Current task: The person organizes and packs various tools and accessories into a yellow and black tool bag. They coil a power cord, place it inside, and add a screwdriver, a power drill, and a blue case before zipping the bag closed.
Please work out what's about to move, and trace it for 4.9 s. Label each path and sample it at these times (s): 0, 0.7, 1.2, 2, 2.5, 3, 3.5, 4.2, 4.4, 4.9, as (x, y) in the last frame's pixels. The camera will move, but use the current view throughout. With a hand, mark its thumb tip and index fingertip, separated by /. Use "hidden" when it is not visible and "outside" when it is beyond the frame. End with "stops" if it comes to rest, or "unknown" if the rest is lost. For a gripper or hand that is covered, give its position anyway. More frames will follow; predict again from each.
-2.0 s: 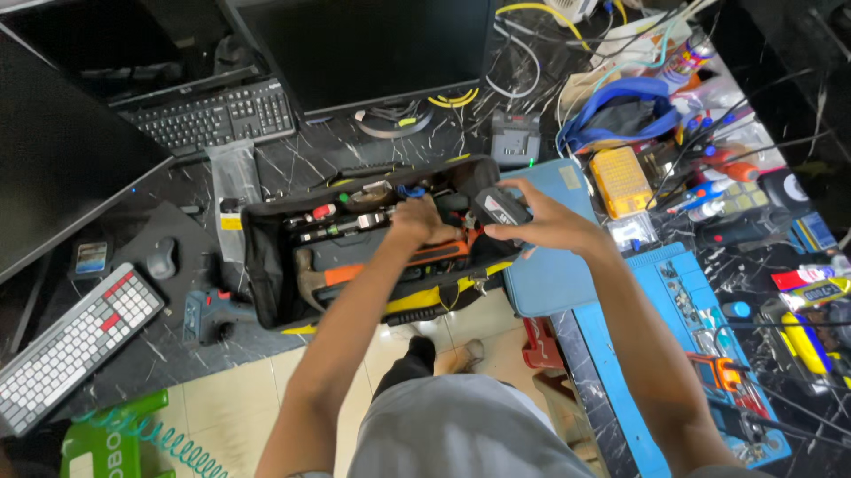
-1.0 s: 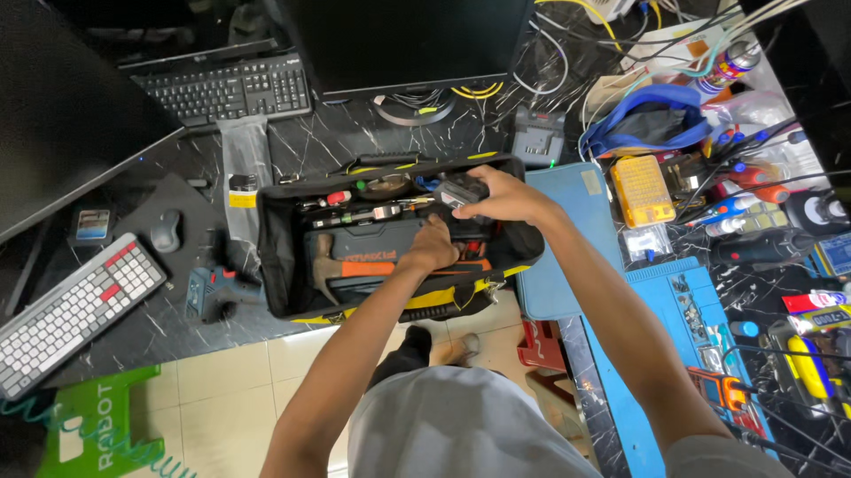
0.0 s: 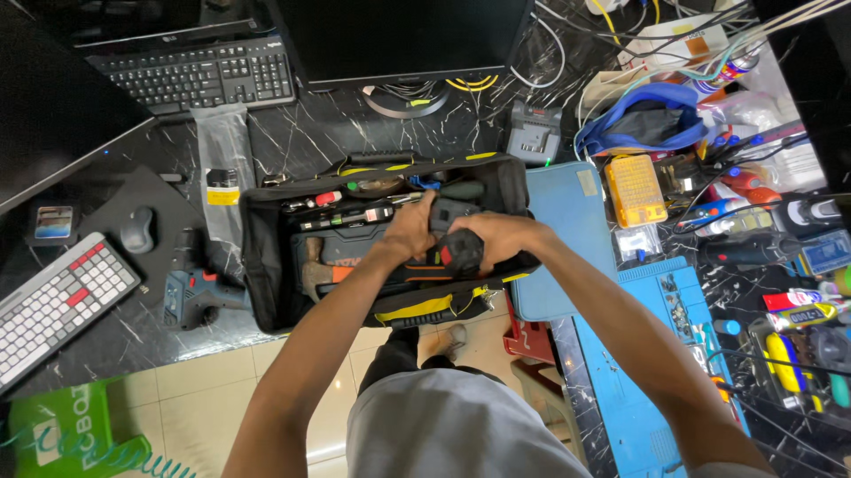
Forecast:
orange-handled claw hammer: (386, 275) (386, 275) (386, 271) (388, 251) (390, 240) (378, 236) stops
left hand: (440, 249)/(437, 201) (432, 242)/(422, 202) (427, 293)/(428, 267) (428, 268)/(421, 247) (419, 262)/(414, 237) (443, 221)/(439, 230) outside outside outside outside/(379, 6)
right hand: (485, 282)/(452, 241) (468, 277)/(456, 226) (461, 275)/(451, 228) (484, 251)/(465, 243) (448, 246)/(441, 223) (443, 216)/(444, 211) (540, 28)/(528, 41) (505, 21)/(488, 22) (467, 11)/(459, 3) outside

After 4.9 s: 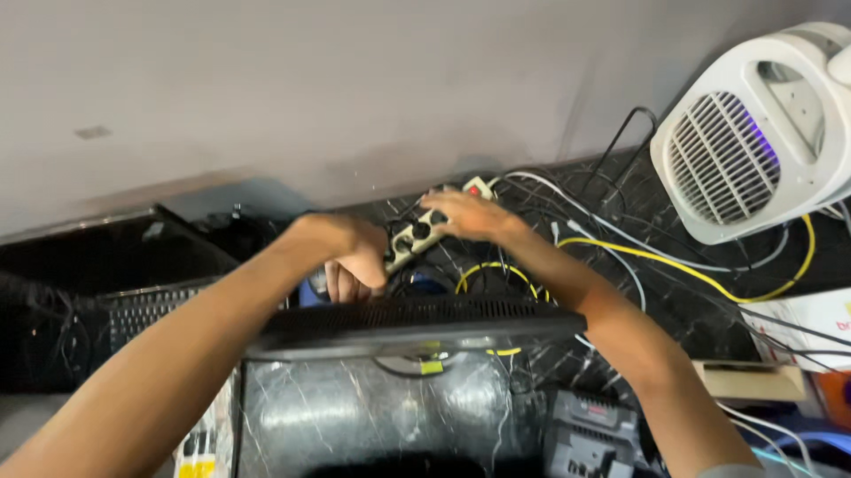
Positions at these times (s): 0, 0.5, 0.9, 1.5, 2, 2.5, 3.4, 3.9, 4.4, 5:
dark grey battery charger: (592, 438) (592, 438) (592, 438) (592, 438) (592, 438) (592, 438) (580, 412) (595, 407) outside outside
black power cord: hidden hidden (405, 236) (419, 231) (430, 212) (564, 206) outside outside outside outside
left hand: (377, 301)/(370, 289) (415, 291)/(395, 255) (407, 246)/(407, 243) (432, 236)/(421, 249) (400, 198)/(395, 210) (521, 147)/(482, 174) outside outside outside outside
right hand: (423, 237)/(411, 208) (410, 249)/(396, 219) (420, 264)/(409, 226) (418, 260)/(404, 231) (407, 265)/(398, 226) (522, 266)/(508, 274) (525, 454)/(629, 407) (547, 449)/(657, 402) outside outside

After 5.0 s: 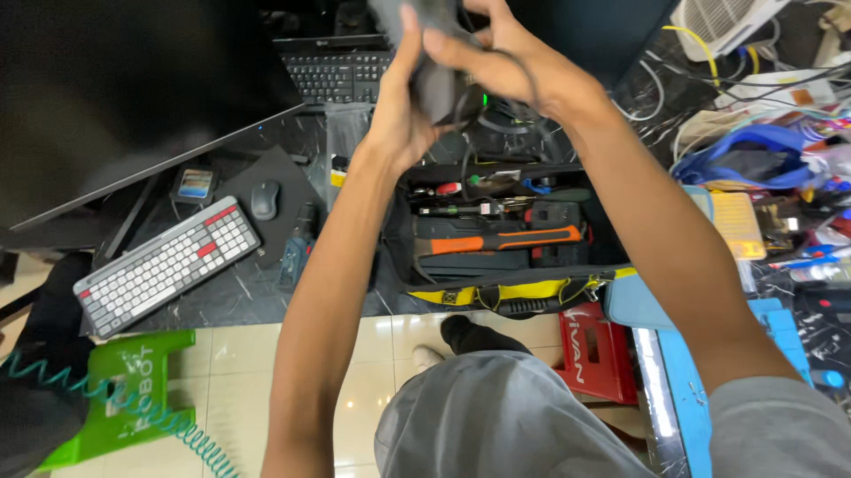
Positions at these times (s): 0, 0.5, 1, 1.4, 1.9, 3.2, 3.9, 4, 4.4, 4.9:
dark grey battery charger: (443, 66) (364, 112) (405, 144) (391, 110) stops
black power cord: (512, 73) (559, 3) (471, 84) (438, 99) (436, 63) (425, 60) (421, 75) (408, 76) (368, 92) (358, 51)
left hand: (410, 23)/(473, 43) (377, 95)/(382, 113) (404, 119)/(387, 140) (465, 144)/(446, 121) (430, 13)/(436, 1) outside/(423, 5) (441, 88)/(427, 129) (409, 63)/(407, 133) (319, 52)/(358, 73) (372, 19)/(360, 60)
right hand: (438, 53)/(466, 8) outside (444, 54)/(441, 90) (411, 55)/(405, 70) (461, 87)/(448, 72) (441, 73)/(427, 78) (409, 66)/(433, 55) (420, 58)/(429, 56) (388, 115)/(383, 108) (388, 94)/(385, 90)

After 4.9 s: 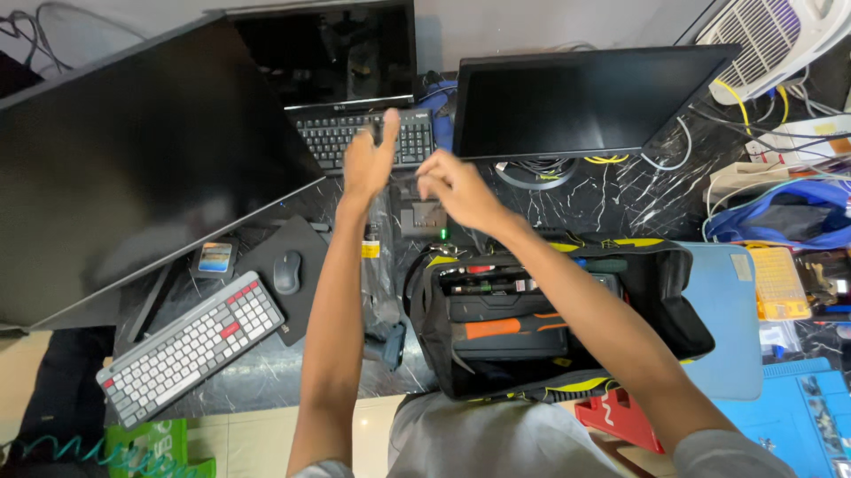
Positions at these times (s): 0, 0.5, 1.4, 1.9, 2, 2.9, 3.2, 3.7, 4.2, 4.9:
black power cord: (386, 143) (415, 165) (333, 136) (343, 129) (358, 130) (384, 130) (380, 133) (423, 145) (429, 170) (391, 159)
left hand: (401, 115)/(384, 143) (404, 156)/(436, 169) (254, 88)/(283, 90) (274, 63)/(307, 76) (299, 53)/(321, 71) (308, 70)/(333, 79) (298, 73)/(321, 78) (342, 81)/(365, 89) (404, 77)/(429, 106) (322, 77)/(352, 99)
right hand: (419, 187)/(415, 181) (427, 171)/(430, 155) (449, 199)/(450, 154) (452, 207)/(468, 223) (454, 210)/(468, 223) (442, 164)/(430, 135) (468, 137)/(466, 153) (530, 120)/(513, 149) (443, 157)/(435, 182) (464, 188)/(460, 199)

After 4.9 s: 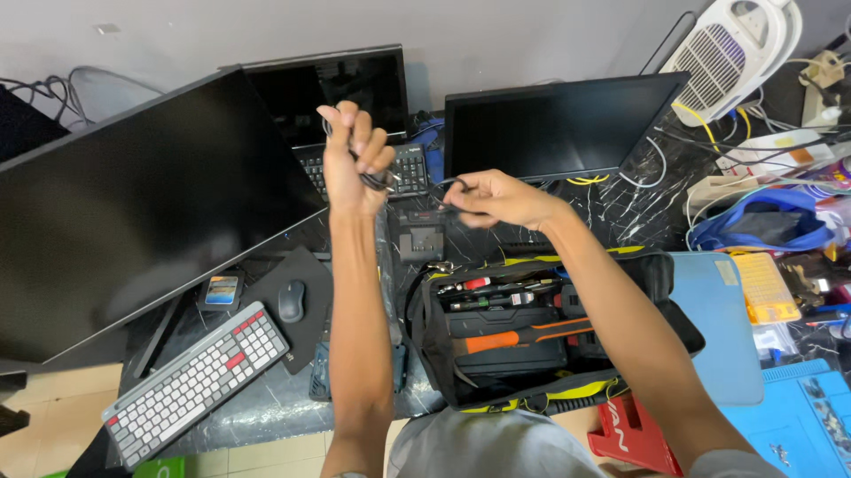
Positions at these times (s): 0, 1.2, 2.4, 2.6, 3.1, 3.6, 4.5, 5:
black power cord: (386, 181) (424, 158) (478, 176) (480, 173) (476, 153) (302, 198) (397, 126) (439, 167)
left hand: (323, 113)/(349, 130) (410, 123)/(407, 145) (504, 187)/(493, 152) (479, 176)/(480, 177) (432, 160)/(428, 196) (393, 143)/(370, 179) (404, 160)/(420, 177) (429, 166)/(439, 187)
right hand: (453, 204)/(450, 215) (460, 210)/(462, 174) (476, 162)/(492, 185) (477, 160)/(507, 180) (525, 136)/(548, 162) (544, 148)/(557, 133) (526, 129)/(552, 84) (445, 165)/(461, 179)

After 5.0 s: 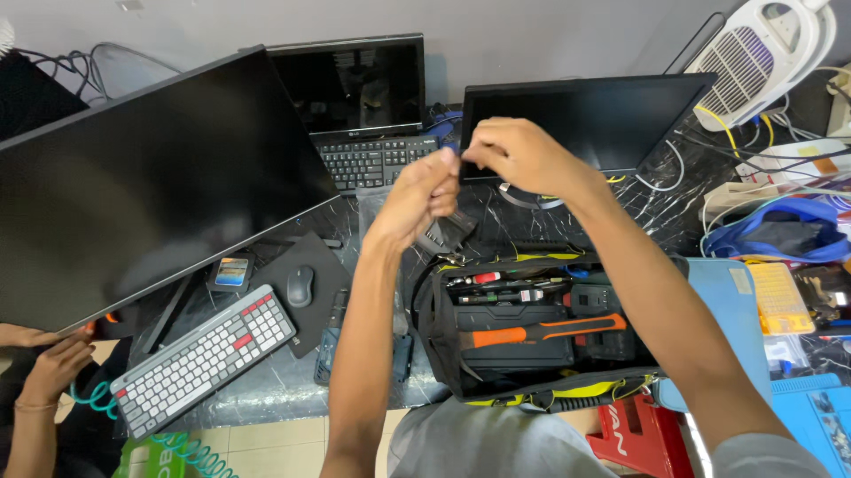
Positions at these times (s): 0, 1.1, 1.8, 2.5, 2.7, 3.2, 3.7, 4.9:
black power cord: (459, 159) (475, 185) (447, 187) (465, 186) (441, 179) (361, 140) (455, 207) (462, 193)
left hand: (449, 158)/(458, 179) (495, 214)/(497, 201) (422, 165)/(469, 183) (485, 203)/(487, 224) (444, 170)/(462, 152) (361, 122)/(378, 140) (478, 199)/(486, 207) (476, 195)/(486, 180)
right hand: (465, 158)/(480, 172) (470, 180)/(485, 176) (466, 198)/(468, 192) (469, 177)/(483, 174) (457, 193)/(456, 192) (446, 254)/(438, 246) (460, 199)/(471, 195) (480, 170)/(495, 175)

